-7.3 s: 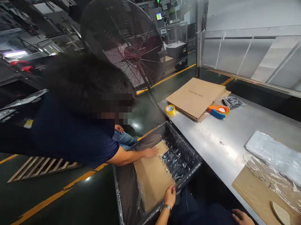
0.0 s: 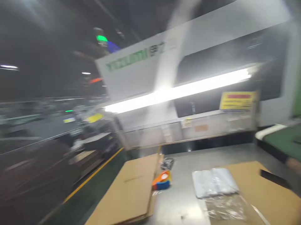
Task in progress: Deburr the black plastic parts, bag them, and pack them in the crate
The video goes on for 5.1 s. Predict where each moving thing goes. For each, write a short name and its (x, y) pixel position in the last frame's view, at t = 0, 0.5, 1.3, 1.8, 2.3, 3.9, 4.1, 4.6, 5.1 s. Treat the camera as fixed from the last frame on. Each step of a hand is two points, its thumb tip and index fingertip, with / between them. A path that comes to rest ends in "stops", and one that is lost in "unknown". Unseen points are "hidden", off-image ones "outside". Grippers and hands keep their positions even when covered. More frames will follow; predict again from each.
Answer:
black plastic shell: hidden hidden (230, 201) (231, 211) outside outside outside outside outside
beige wedge-shaped pad: hidden hidden hidden hidden (231, 192) (238, 198) (241, 200) (242, 206) (237, 195)

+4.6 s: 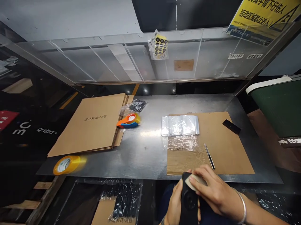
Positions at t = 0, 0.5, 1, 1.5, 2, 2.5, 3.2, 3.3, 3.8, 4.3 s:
black plastic shell: (189, 200) (191, 200) (192, 199) (187, 190) (187, 184) (180, 179) (176, 171) (179, 173) (186, 172) (192, 179)
beige wedge-shaped pad: (193, 182) (193, 171) (206, 194) (205, 172) (193, 169) (194, 168) (196, 165) (193, 163) hidden hidden
left hand: (182, 177)/(200, 191) (182, 179)/(202, 196) (200, 209)/(203, 209) (181, 181)/(197, 176) (177, 165)/(197, 172) (173, 164)/(188, 173) (170, 166)/(180, 166) (177, 174)/(183, 168) (195, 181)/(183, 160) (186, 163)/(204, 175)
right hand: (200, 189)/(188, 178) (202, 181)/(191, 170) (217, 202)/(200, 190) (213, 180)/(202, 172) (201, 176)/(191, 164) (198, 177)/(188, 168) (197, 169)/(192, 161) (196, 165)/(192, 160) (202, 184)/(193, 156) (198, 155)/(190, 155)

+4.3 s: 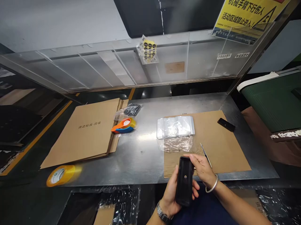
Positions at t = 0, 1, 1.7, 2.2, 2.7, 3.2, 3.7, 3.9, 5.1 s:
black plastic shell: (184, 181) (167, 167) (154, 166) (151, 167) (151, 169) (146, 172) (142, 176) (142, 177) (149, 172)
metal utility knife: (206, 155) (199, 156) (172, 183) (169, 187) (169, 189) (169, 186) (167, 189) (167, 190) (172, 177)
left hand: (179, 165)/(196, 177) (160, 160)/(171, 160) (144, 165)/(159, 160) (140, 168)/(156, 162) (140, 171)/(156, 164) (133, 179)/(148, 164) (130, 186)/(146, 167) (130, 187)/(145, 169) (138, 174)/(150, 164)
right hand: (190, 156)/(183, 157) (202, 160)/(199, 161) (177, 187)/(184, 194) (175, 191)/(183, 200) (173, 193)/(184, 204) (178, 193)/(172, 186) (179, 195)/(170, 184) (179, 196)/(171, 185) (181, 181)/(176, 170)

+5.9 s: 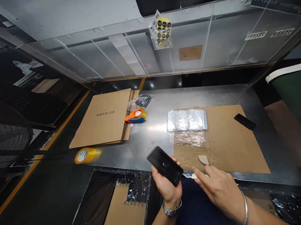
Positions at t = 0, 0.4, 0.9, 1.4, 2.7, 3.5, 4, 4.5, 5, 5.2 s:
black plastic shell: (165, 166) (167, 165) (170, 163) (171, 163) (202, 191) (198, 184) (193, 183) (198, 185) (205, 188) (202, 181)
metal utility knife: (191, 176) (192, 173) (194, 172) (200, 195) (221, 171) (219, 170) (229, 176) (249, 200) hidden (252, 185)
left hand: (155, 164)/(167, 159) (156, 164)/(170, 158) (160, 159)/(173, 157) (163, 158)/(176, 157) (194, 171)/(206, 189) (188, 169)/(201, 175) (182, 166)/(202, 182) unknown
right hand: (198, 180)/(193, 170) (198, 178)/(193, 169) (199, 175)/(204, 181) (196, 182)/(200, 200) (198, 162)/(209, 169) (199, 166)/(197, 160) (207, 170)/(203, 161) (206, 178)/(200, 169) (210, 185)/(204, 177) (209, 171)/(201, 166)

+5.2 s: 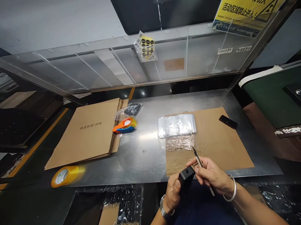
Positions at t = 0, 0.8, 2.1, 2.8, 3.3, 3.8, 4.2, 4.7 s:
black plastic shell: (186, 179) (177, 174) (179, 158) (180, 161) stops
metal utility knife: (201, 166) (208, 151) (210, 155) stops
crinkled clear plastic bag: (179, 143) (179, 143) (171, 138) (171, 137) (174, 139) (174, 139) (172, 141) (173, 144)
left hand: (179, 179)/(193, 179) (172, 165)/(182, 167) (178, 154)/(177, 149) (179, 140)/(180, 141) (174, 141)/(176, 141) (173, 149)/(169, 146) (177, 152)/(178, 156) (164, 154)/(167, 149)
right hand: (193, 170)/(187, 166) (212, 157)/(211, 151) (181, 131)/(182, 131) (183, 145)/(183, 145) (187, 145)/(187, 150) (187, 151)/(187, 154) (183, 153)/(183, 156) (183, 161)/(183, 161)

